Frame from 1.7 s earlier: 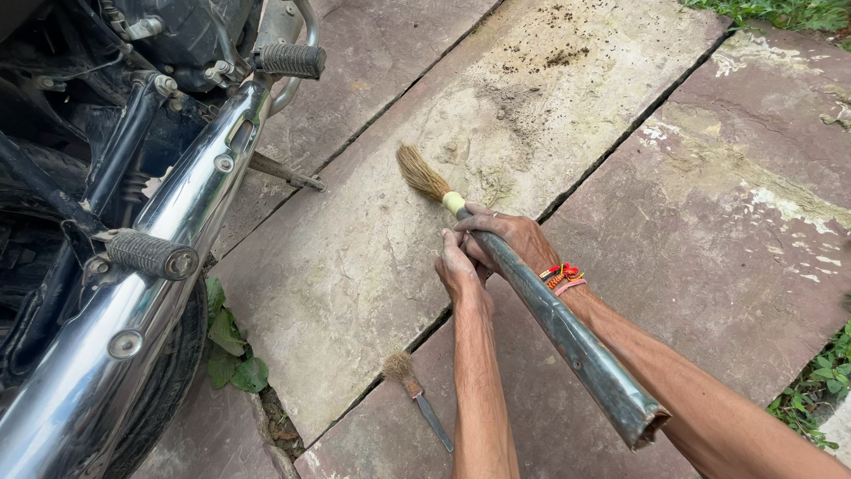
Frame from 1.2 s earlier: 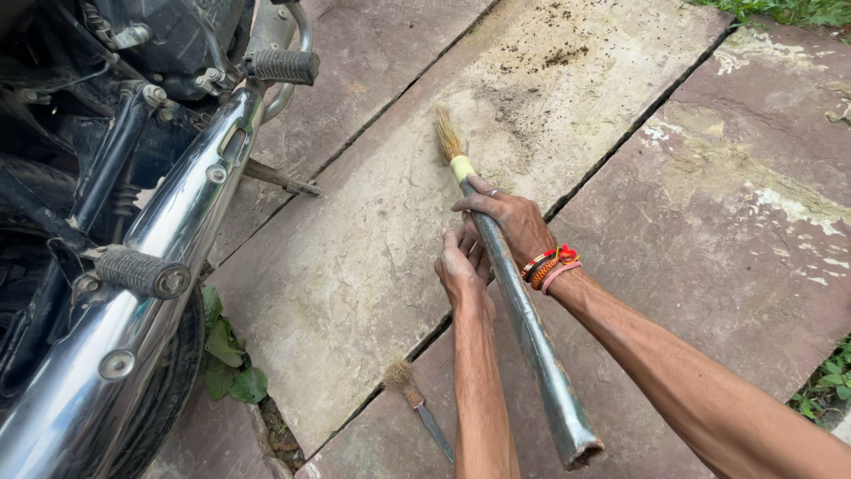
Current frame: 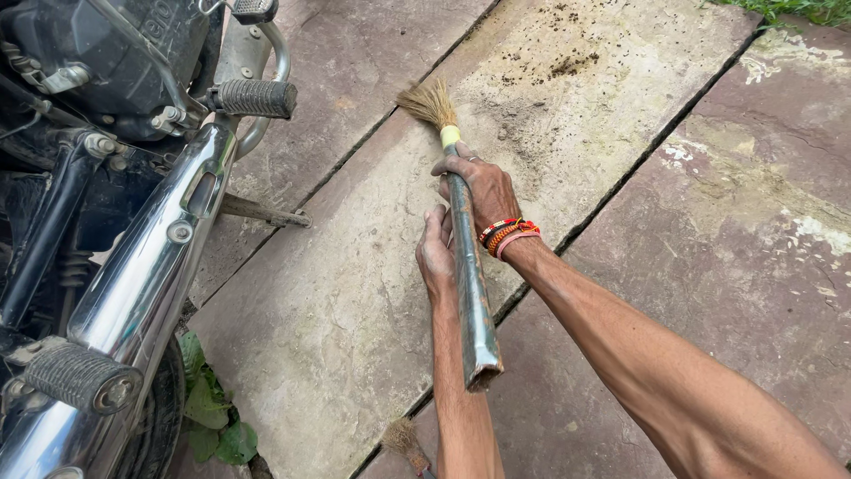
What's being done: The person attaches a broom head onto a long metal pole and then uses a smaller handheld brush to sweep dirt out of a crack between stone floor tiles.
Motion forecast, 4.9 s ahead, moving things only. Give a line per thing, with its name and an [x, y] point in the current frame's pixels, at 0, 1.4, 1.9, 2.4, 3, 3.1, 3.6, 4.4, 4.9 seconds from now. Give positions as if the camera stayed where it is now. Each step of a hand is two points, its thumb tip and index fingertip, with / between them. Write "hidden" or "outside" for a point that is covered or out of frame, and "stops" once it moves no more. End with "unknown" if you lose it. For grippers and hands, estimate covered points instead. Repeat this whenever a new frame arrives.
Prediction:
straw broom with metal handle: [461, 210] [577, 318] [636, 309] [695, 290] [673, 327] [664, 324] [693, 300] [685, 308] [648, 309]
left hand: [422, 212]/[444, 201] [499, 269]/[497, 261] [506, 270]/[510, 265] [509, 274]/[512, 271] [516, 263]/[517, 256] [513, 263]/[516, 254] [516, 266]/[519, 258] [535, 262]/[532, 253] [530, 259]/[528, 244]
right hand: [440, 190]/[434, 179] [545, 310]/[541, 293] [584, 298]/[579, 282] [642, 278]/[632, 264] [613, 312]/[607, 297] [613, 304]/[609, 286] [641, 280]/[635, 265] [633, 285]/[625, 273] [601, 285]/[595, 272]

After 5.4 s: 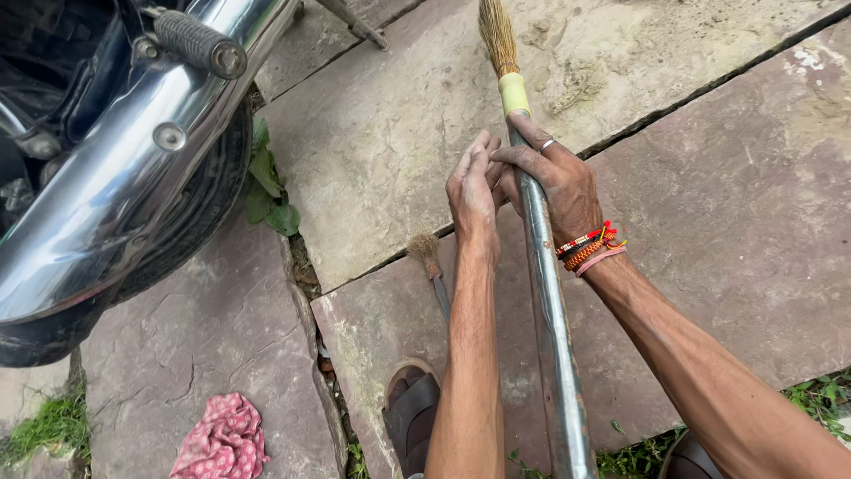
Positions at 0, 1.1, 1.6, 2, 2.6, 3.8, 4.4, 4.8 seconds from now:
straw broom with metal handle: [532, 200] [447, 261] [462, 275] [478, 253] [513, 195] [518, 130] [490, 133] [546, 70]
small hand brush: [436, 277] [408, 260] [389, 264] [391, 236] [427, 252] [435, 155] [408, 134] [451, 74]
left hand: [475, 153]/[482, 137] [435, 271]/[398, 259] [380, 253]/[387, 251] [387, 229]/[391, 224] [428, 233]/[423, 228] [441, 155]/[426, 153] [425, 146]/[396, 145] [476, 91]/[445, 84]
right hand: [504, 174]/[502, 153] [440, 246]/[421, 237] [422, 262]/[412, 255] [446, 239]/[436, 235] [465, 192]/[452, 195] [468, 119]/[455, 117] [461, 121]/[454, 103] [510, 61]/[502, 51]

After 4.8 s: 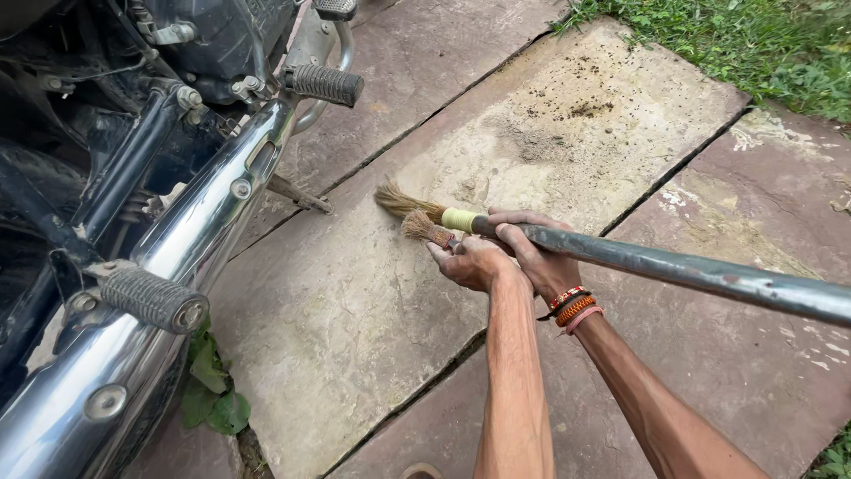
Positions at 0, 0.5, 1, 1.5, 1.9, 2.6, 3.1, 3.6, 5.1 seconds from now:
straw broom with metal handle: [539, 237] [560, 216] [510, 219] [542, 236] [562, 248] [585, 232] [595, 203] [591, 170] [702, 225]
small hand brush: [448, 239] [457, 217] [445, 217] [452, 230] [468, 224] [498, 214] [509, 204] [523, 155] [533, 213]
left hand: [465, 247]/[429, 238] [465, 232]/[433, 231] [455, 219]/[429, 213] [464, 236]/[439, 224] [479, 230]/[456, 220] [508, 222]/[483, 209] [518, 212]/[494, 199] [530, 164]/[509, 144] [543, 227]/[534, 203]
right hand: [504, 229]/[495, 220] [477, 234]/[472, 232] [478, 200]/[474, 184] [515, 224]/[512, 205] [534, 234]/[532, 218] [557, 213]/[559, 197] [567, 186]/[566, 171] [559, 152]/[560, 141] [670, 200]/[660, 193]

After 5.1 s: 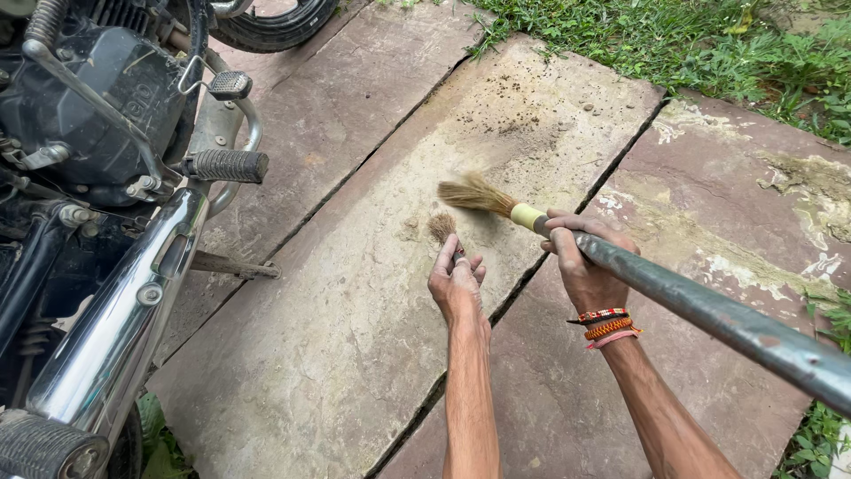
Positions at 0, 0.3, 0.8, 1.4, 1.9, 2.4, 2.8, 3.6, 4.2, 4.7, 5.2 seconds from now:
straw broom with metal handle: [592, 247] [588, 246] [521, 299] [565, 216] [595, 154] [521, 112] [527, 101] [537, 107] [495, 99] [542, 107] [552, 96]
small hand brush: [453, 247] [465, 235] [462, 243] [466, 190] [483, 208] [487, 178] [491, 147] [486, 163] [493, 164] [497, 173] [496, 195]
left hand: [463, 260]/[453, 236] [475, 255]/[465, 233] [474, 250]/[465, 231] [481, 189]/[472, 178] [497, 210]/[491, 197] [525, 187]/[498, 180] [528, 172]/[499, 159] [506, 182]/[494, 162] [518, 164]/[496, 162] [516, 185]/[502, 169] [508, 218]/[502, 192]
right hand: [559, 227]/[550, 221] [556, 231]/[544, 225] [491, 275]/[489, 265] [521, 214]/[519, 204] [569, 153]/[561, 169] [491, 132]/[525, 144] [499, 129]/[532, 130] [514, 137]/[532, 124] [483, 153]/[504, 131] [509, 178]/[507, 151] [532, 139]/[545, 122]

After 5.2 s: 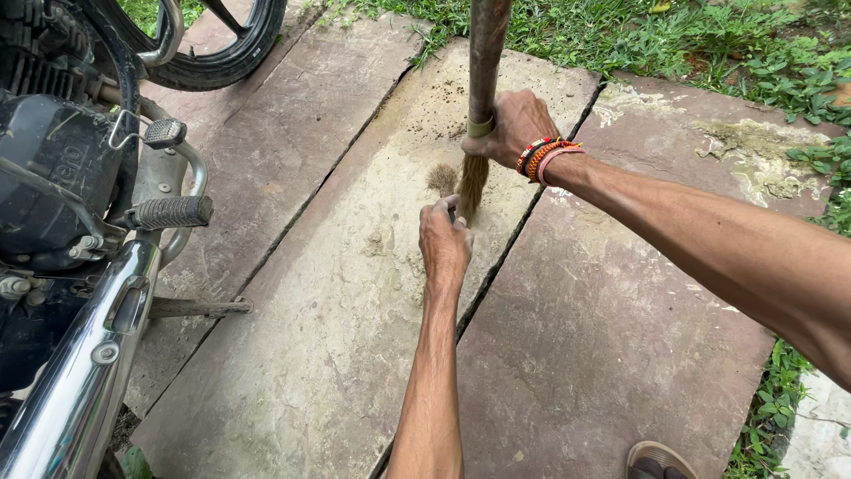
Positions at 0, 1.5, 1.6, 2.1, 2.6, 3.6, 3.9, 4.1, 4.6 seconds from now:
straw broom with metal handle: [481, 104] [486, 153] [510, 187] [530, 262] [533, 249] [523, 250] [504, 256] [497, 251] [500, 242]
small hand brush: [448, 204] [441, 263] [414, 281] [446, 262] [466, 233] [487, 221] [473, 198] [478, 202] [486, 188]
left hand: [462, 224]/[454, 200] [441, 275]/[434, 258] [422, 294]/[416, 279] [451, 280]/[456, 270] [462, 246]/[440, 234] [496, 281]/[470, 266] [470, 277]/[458, 263] [470, 257]/[461, 250] [505, 213]/[506, 215]
right hand: [469, 147]/[479, 130] [423, 178]/[434, 180] [450, 201]/[460, 209] [488, 263]/[484, 281] [465, 241]/[466, 233] [493, 222]/[495, 219] [476, 211]/[475, 206] [477, 211]/[476, 205] [485, 192]/[487, 188]

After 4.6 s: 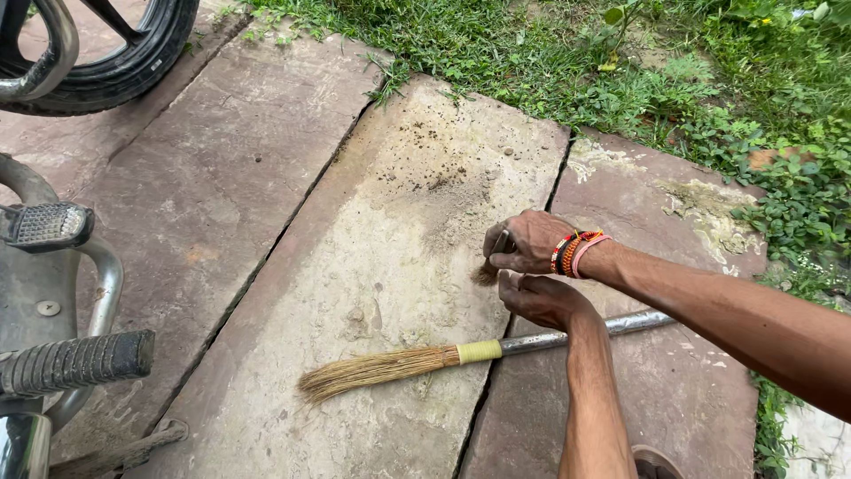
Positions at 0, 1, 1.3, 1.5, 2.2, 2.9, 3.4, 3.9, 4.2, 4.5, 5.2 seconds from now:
small hand brush: [496, 253] [530, 259] [523, 246] [520, 272] [509, 233] [476, 264] [452, 283] [438, 272] [436, 276] [423, 269] [392, 271]
left hand: [513, 277]/[508, 274] [504, 308]/[497, 296] [540, 314]/[527, 312] [560, 327]/[533, 319] [492, 310]/[455, 286] [473, 310]/[432, 298] [457, 311]/[404, 301] [454, 320]/[404, 309] [451, 316]/[398, 305] [438, 305]/[369, 294] [438, 321]/[340, 309]
right hand: [498, 260]/[496, 252] [528, 270]/[522, 262] [520, 257]/[514, 248] [517, 270]/[508, 262] [506, 244]/[498, 237] [476, 262]/[468, 253] [456, 277]/[447, 270] [441, 279]/[435, 271] [439, 274]/[433, 266] [427, 262]/[423, 257] [391, 275]/[386, 267]

